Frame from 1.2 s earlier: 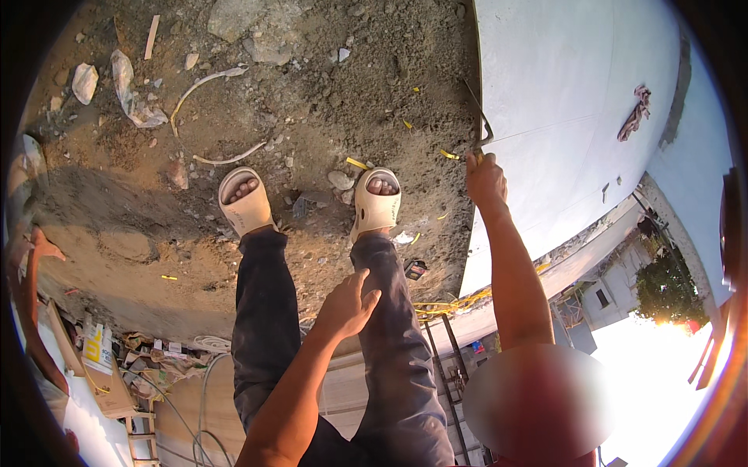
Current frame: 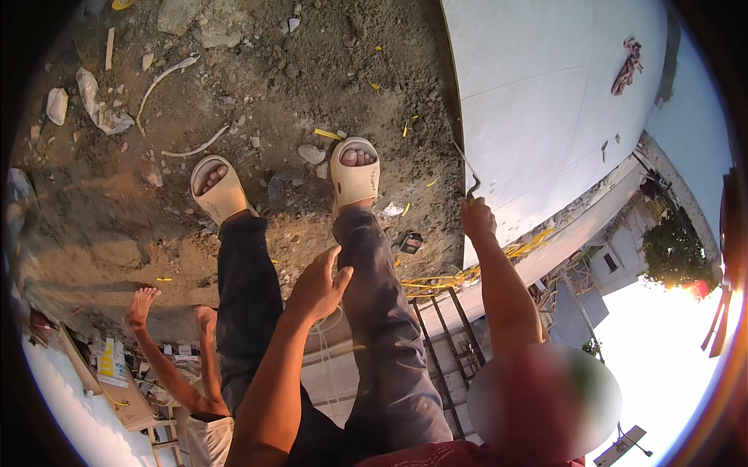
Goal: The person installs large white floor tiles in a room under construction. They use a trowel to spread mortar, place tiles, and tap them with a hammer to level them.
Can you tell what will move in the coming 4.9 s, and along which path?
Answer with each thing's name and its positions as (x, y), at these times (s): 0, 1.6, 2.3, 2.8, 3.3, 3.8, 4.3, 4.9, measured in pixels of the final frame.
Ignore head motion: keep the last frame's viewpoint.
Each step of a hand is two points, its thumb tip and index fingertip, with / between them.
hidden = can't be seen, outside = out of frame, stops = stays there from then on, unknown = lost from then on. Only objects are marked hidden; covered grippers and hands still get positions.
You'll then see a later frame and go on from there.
metal trowel with wooden handle: (473, 177) (461, 171) (443, 138) (407, 24) (353, 27) (446, 164) (409, 265) (369, 109)
left hand: (350, 268)/(335, 245) (340, 268)/(326, 247) (343, 272)/(328, 249) (344, 274)/(330, 250) (327, 271)/(316, 248) (276, 277)/(265, 256) (333, 329)/(311, 289) (232, 366)/(218, 312)
right hand: (463, 200)/(475, 209) (449, 196)/(461, 201) (421, 155)/(428, 163) (378, 47)/(389, 65) (331, 62)/(351, 72) (447, 204)/(454, 184) (402, 284)/(400, 282) (358, 139)/(348, 138)

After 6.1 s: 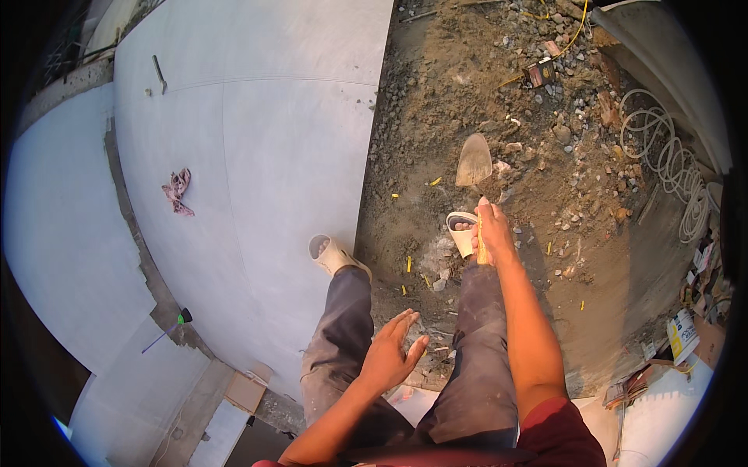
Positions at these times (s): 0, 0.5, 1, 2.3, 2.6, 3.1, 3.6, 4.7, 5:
metal trowel with wooden handle: (477, 177) (358, 137) (387, 105) (365, 226) (395, 192) (370, 162) (412, 164) (381, 136) (395, 118)
left hand: (425, 341)/(413, 316) (373, 287)/(371, 267) (398, 289)/(401, 263) (390, 324)/(393, 315) (392, 320)/(395, 306) (387, 317)/(393, 304) (390, 315)/(395, 299) unknown
right hand: (484, 200)/(477, 213) (372, 150)/(386, 146) (393, 113)/(398, 131) (373, 233)/(383, 240) (403, 206)/(415, 211) (378, 178)/(389, 183) (419, 179)/(428, 183) (393, 143)/(402, 151) (401, 130)/(411, 140)

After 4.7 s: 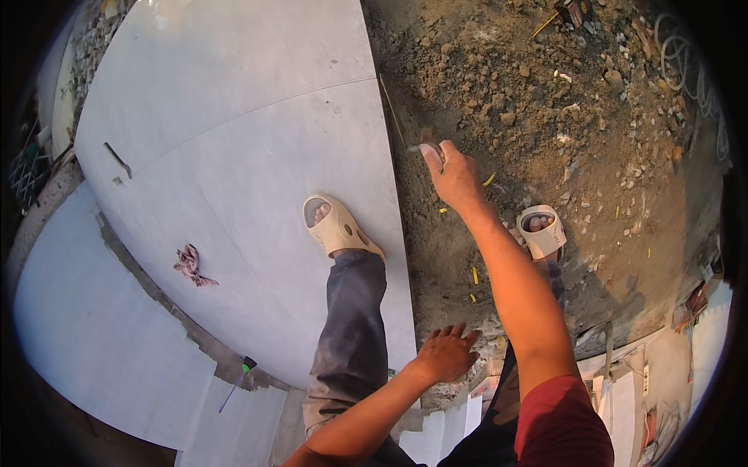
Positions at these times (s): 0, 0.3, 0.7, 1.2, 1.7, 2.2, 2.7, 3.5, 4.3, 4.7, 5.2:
metal trowel with wooden handle: (406, 140) (416, 111) (418, 44) (407, 146) (402, 175) (414, 250) (415, 246) (534, 119) (401, 77) (433, 60) (421, 110)
right hand: (427, 148)/(438, 151) (432, 126)/(445, 134) (429, 53)/(440, 72) (423, 154)/(427, 179) (418, 179)/(427, 200) (431, 254)/(437, 267) (430, 255)/(443, 258) (540, 139)/(546, 149) (420, 86)/(437, 95) (451, 70)/(469, 78) (436, 120)/(457, 129)

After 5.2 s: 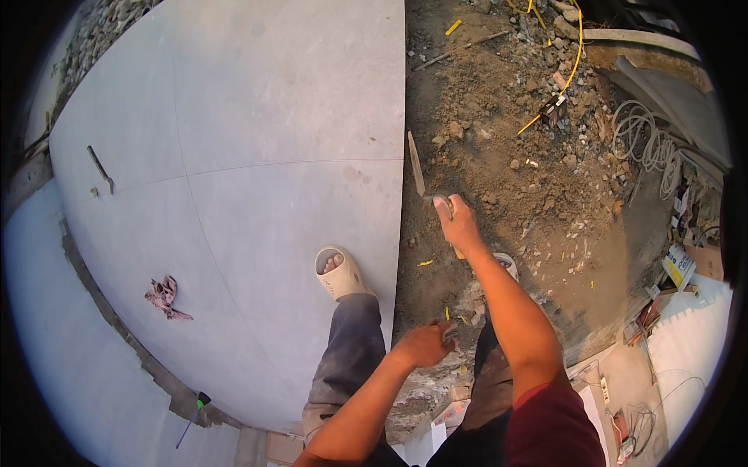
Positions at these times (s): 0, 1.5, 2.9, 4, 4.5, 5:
metal trowel with wooden handle: (423, 189) (416, 91) (408, 12) outside outside outside
left hand: (456, 344)/(450, 324) (350, 93)/(288, 62) unknown
right hand: (437, 199)/(447, 204) (436, 100)/(443, 110) (425, 19)/(435, 31) outside outside outside

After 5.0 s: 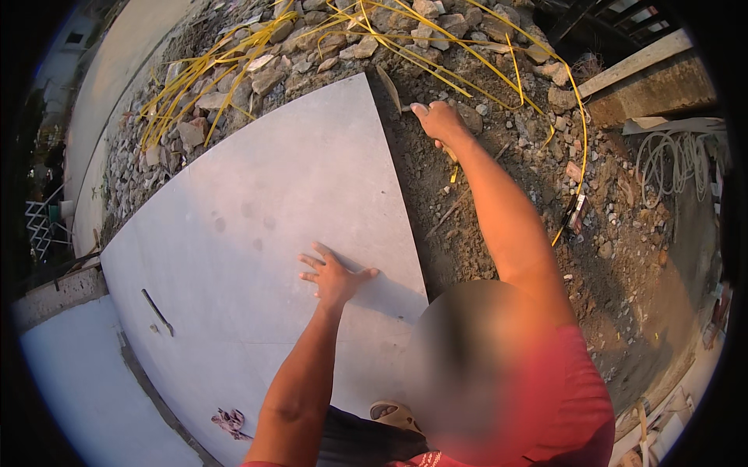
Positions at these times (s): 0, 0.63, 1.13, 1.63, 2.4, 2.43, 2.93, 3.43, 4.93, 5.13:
metal trowel with wooden handle: (399, 105) (400, 170) (416, 237) (417, 170) (426, 207) (436, 200) (419, 250) (473, 241) (438, 140) (500, 143)
right hand: (416, 107)/(431, 114) (414, 172)/(424, 196) (439, 236)/(449, 240) (435, 174)/(446, 182) (443, 216)/(453, 227) (446, 215)/(457, 227) (447, 240)/(456, 246) (487, 258)/(498, 260) (454, 154)/(469, 150) (499, 166)/(510, 169)

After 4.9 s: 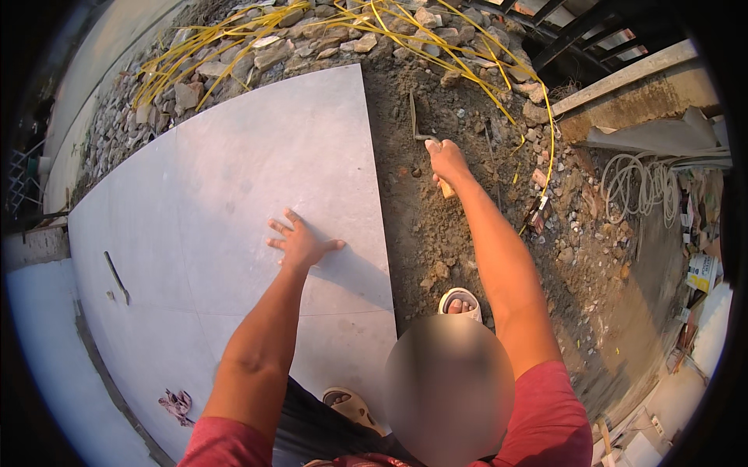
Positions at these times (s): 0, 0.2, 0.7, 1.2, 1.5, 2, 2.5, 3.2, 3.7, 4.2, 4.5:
metal trowel with wooden handle: (417, 133) (473, 142) (482, 213) (499, 247) (488, 269) (495, 234) (500, 179) (529, 215) (536, 233) (549, 221) (575, 272)
left hand: (345, 244)/(285, 216) (340, 247)/(285, 213) (340, 244)/(283, 212) (338, 243)/(282, 210) (335, 242)/(279, 209) stops
right hand: (430, 146)/(444, 147) (470, 162)/(481, 168) (485, 229)/(494, 234) (505, 269)/(509, 273) (497, 287)/(506, 290) (502, 252)/(511, 254) (503, 193)/(510, 195) (536, 233)/(542, 240) (544, 252)/(549, 256) (557, 243)/(565, 243) (570, 289)/(574, 290)

